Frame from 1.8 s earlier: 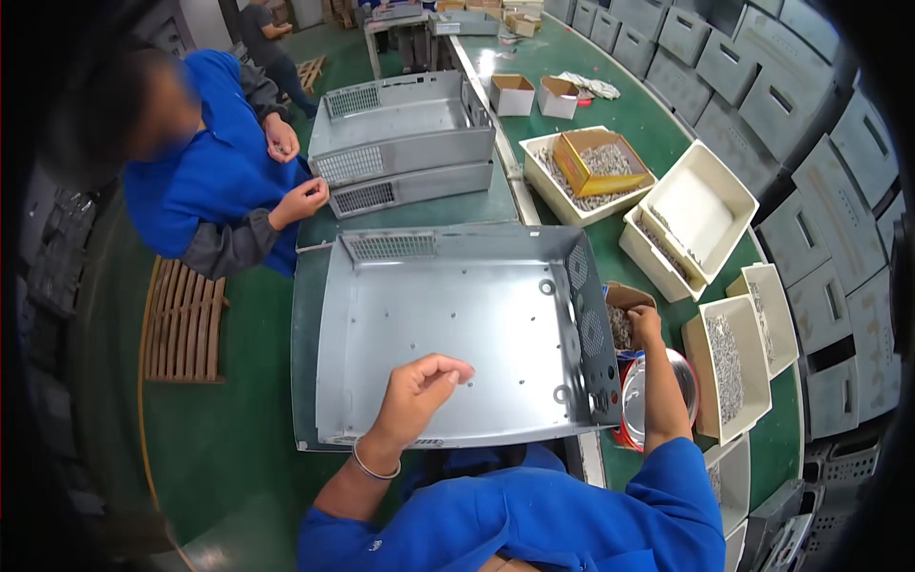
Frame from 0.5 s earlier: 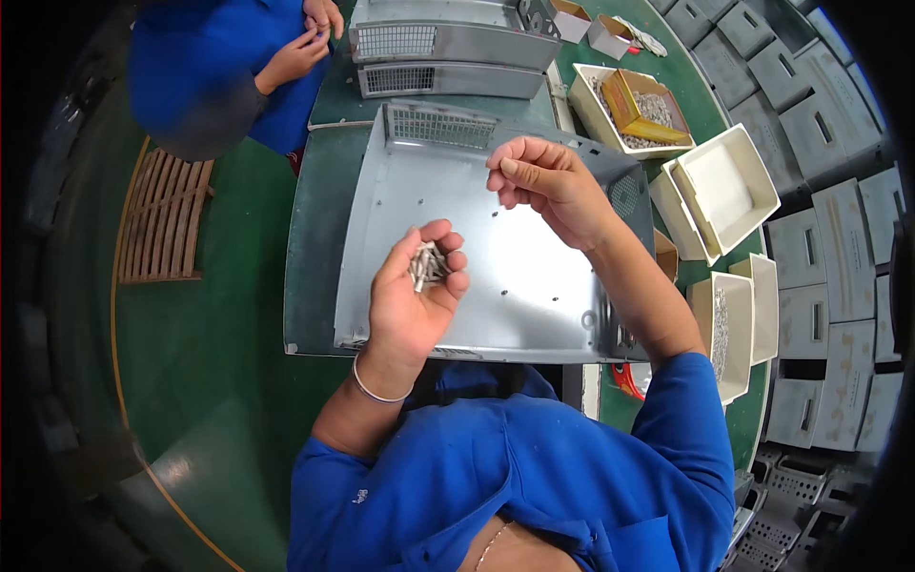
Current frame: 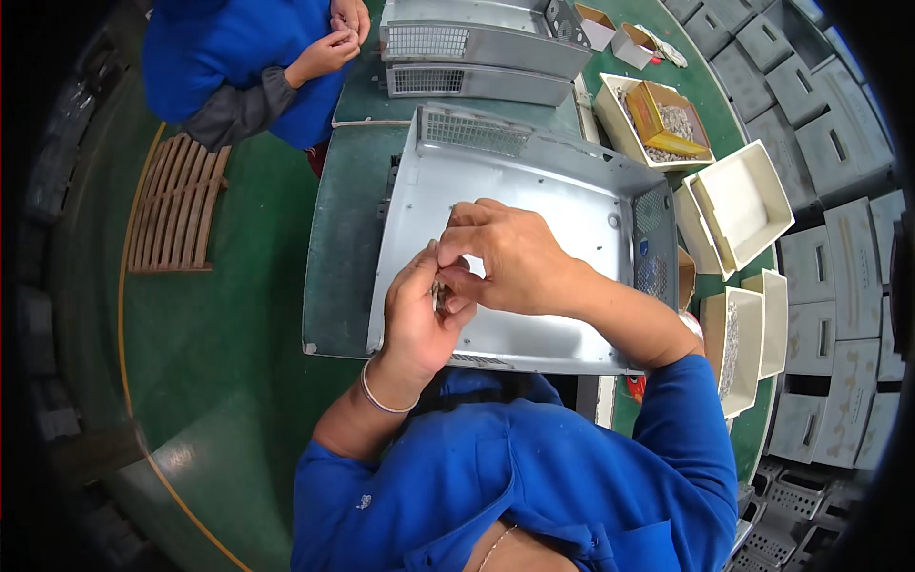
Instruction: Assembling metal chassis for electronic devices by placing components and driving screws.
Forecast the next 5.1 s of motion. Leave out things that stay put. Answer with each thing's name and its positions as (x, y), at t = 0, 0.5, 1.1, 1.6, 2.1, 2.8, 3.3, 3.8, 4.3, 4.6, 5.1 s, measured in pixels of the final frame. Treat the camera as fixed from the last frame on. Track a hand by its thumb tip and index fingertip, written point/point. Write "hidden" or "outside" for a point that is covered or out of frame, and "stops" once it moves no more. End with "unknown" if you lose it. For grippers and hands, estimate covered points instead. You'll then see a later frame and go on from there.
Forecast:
bunch of small metal standoffs: (439, 295) (401, 310) (400, 311) (401, 313) (402, 316) (406, 309) (406, 308) (405, 307) (404, 311) stops
small metal standoff: (439, 257) (447, 153) hidden hidden hidden hidden (421, 152) hidden hidden hidden hidden
small metal standoff: hidden hidden hidden hidden hidden hidden hidden (397, 265) (534, 164) (546, 178) (545, 180)
left hand: (431, 246)/(455, 252) (405, 271)/(426, 279) (407, 272)/(423, 282) (405, 273)/(425, 282) (408, 277)/(437, 283) (410, 274)/(431, 264) (402, 268)/(425, 251) (400, 261)/(419, 245) (410, 272)/(430, 264) (409, 276)/(427, 270) (409, 275)/(421, 279)
right hand: (455, 274)/(457, 263) (451, 150)/(449, 151) (436, 149)/(431, 148) (437, 149)/(427, 143) (438, 155)/(427, 147) (427, 153)/(431, 151) (421, 159)/(432, 159) (417, 275)/(422, 274) (537, 170)/(534, 166) (556, 178)/(553, 177) (554, 178)/(553, 178)

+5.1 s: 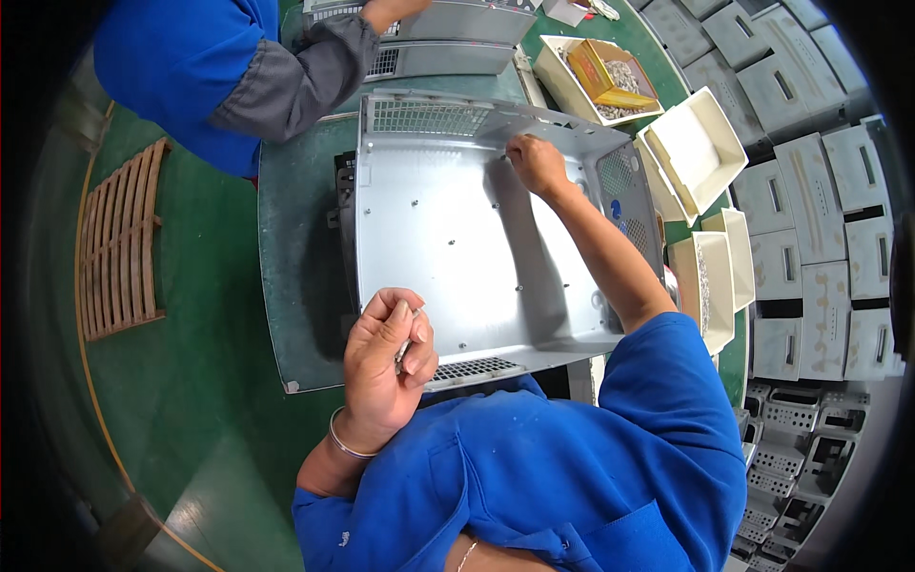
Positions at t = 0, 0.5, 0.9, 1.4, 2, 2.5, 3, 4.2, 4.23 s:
left hand: (398, 303)/(413, 305) (403, 306)/(421, 293) (404, 303)/(412, 277) (395, 311)/(425, 294) (402, 307)/(417, 285) (406, 309)/(424, 293) (406, 309)/(424, 285) (421, 313)/(447, 305) (420, 312)/(447, 305)
right hand: (513, 152)/(510, 151) (507, 150)/(515, 155) (431, 310)/(433, 302) (597, 165)/(595, 161) (590, 165)/(588, 163) (589, 164)/(585, 164) (570, 152)/(584, 161) (585, 215)/(583, 213) (586, 215)/(583, 214)

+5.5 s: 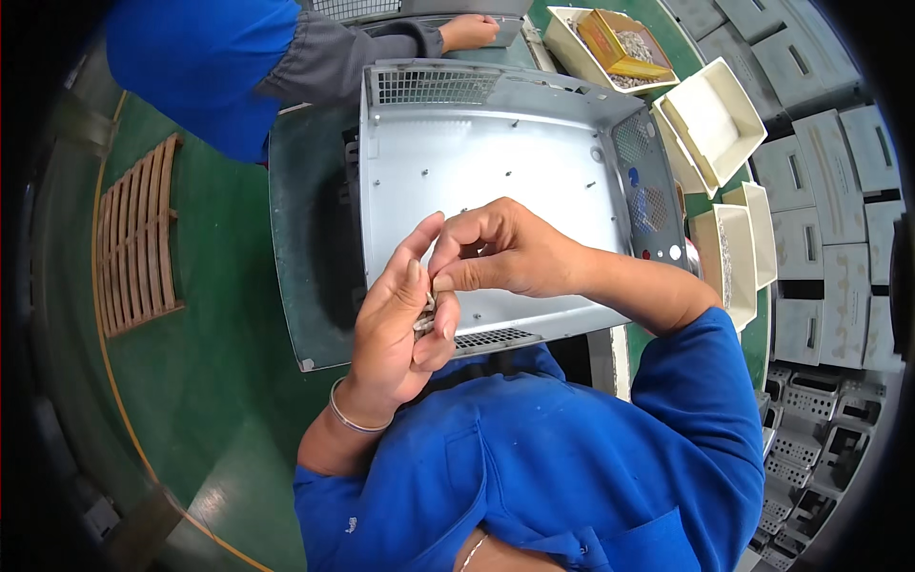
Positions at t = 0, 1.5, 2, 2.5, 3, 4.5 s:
bunch of small metal standoffs: (425, 317) (419, 316) (425, 319) (430, 321) (424, 319) (540, 336)
small metal standoff: (432, 290) (614, 216) stops
left hand: (408, 260)/(443, 227) (410, 277)/(452, 280) (420, 289)/(461, 265) (422, 268)/(447, 269) (423, 277)/(457, 271) (554, 284)/(579, 278)
right hand: (443, 283)/(429, 284) (617, 209)/(620, 212) (622, 214)/(623, 214) (612, 209)/(620, 215) (611, 216)/(620, 217) (666, 275)/(668, 271)

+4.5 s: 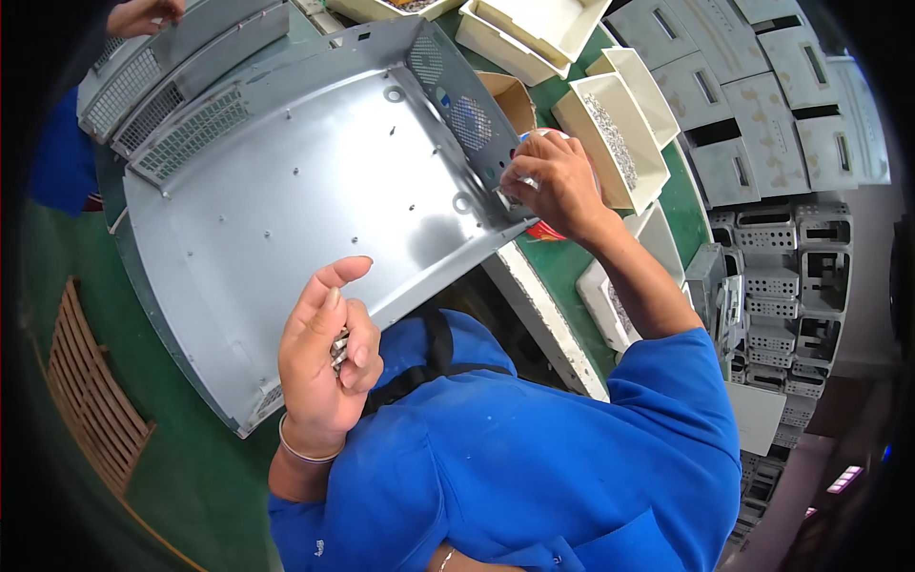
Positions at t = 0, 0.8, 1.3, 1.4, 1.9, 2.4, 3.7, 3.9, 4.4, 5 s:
bunch of small metal standoffs: (340, 349) hidden hidden hidden hidden (377, 346) (359, 326) (361, 323) (366, 322) (357, 320)
left hand: (328, 289)/(362, 262) (356, 299)/(380, 273) unknown
right hand: (514, 189)/(512, 184) (520, 178)/(520, 181) (517, 176)/(519, 180) (516, 177)/(518, 181) (507, 186)/(512, 180) (409, 265)/(408, 267) (529, 196)/(530, 197) (529, 195)/(531, 196) (521, 194)/(526, 194) (527, 203)/(526, 193)

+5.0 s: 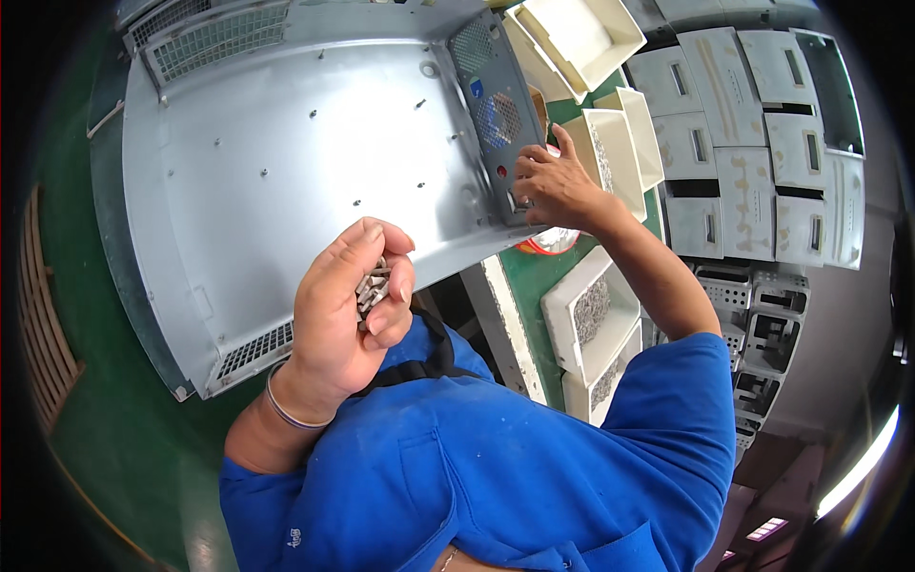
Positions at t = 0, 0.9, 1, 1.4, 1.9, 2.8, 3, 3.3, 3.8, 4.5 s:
bunch of small metal standoffs: (372, 289) (400, 269) (388, 280) (384, 279) (370, 285) (342, 296) (345, 300) hidden hidden hidden
left hand: (367, 228)/(396, 246) (375, 220)/(414, 203) (366, 217)/(400, 196) (367, 212)/(401, 196) (390, 215)/(406, 192) (340, 221)/(378, 223) (347, 221)/(380, 224) (349, 222)/(382, 225) unknown
right hand: (530, 212)/(532, 202) (436, 239)/(431, 230) (412, 269)/(408, 239) (417, 243)/(406, 233) (411, 242)/(404, 232) (495, 205)/(497, 208) (507, 203)/(506, 208) (503, 199)/(500, 204) (502, 200)/(500, 203) (503, 212)/(496, 207)

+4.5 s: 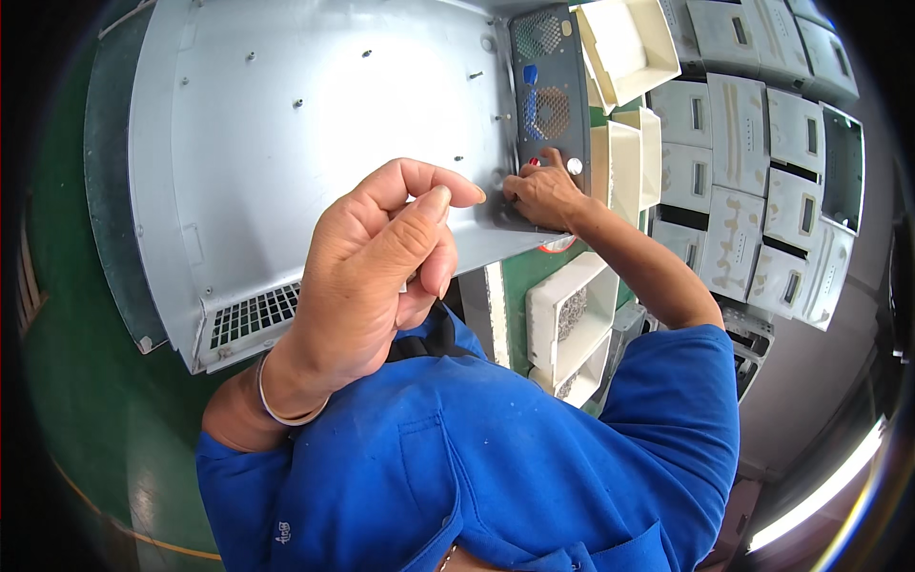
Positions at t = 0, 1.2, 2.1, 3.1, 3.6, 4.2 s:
bunch of small metal standoffs: hidden (408, 263) (419, 280) hidden hidden (402, 274)
left hand: (435, 186)/(471, 199) (422, 180)/(448, 161) (447, 202)/(465, 221) unknown
right hand: (522, 203)/(516, 196) (457, 219)/(444, 201) (521, 200)/(525, 200) (519, 200)/(524, 203) stops

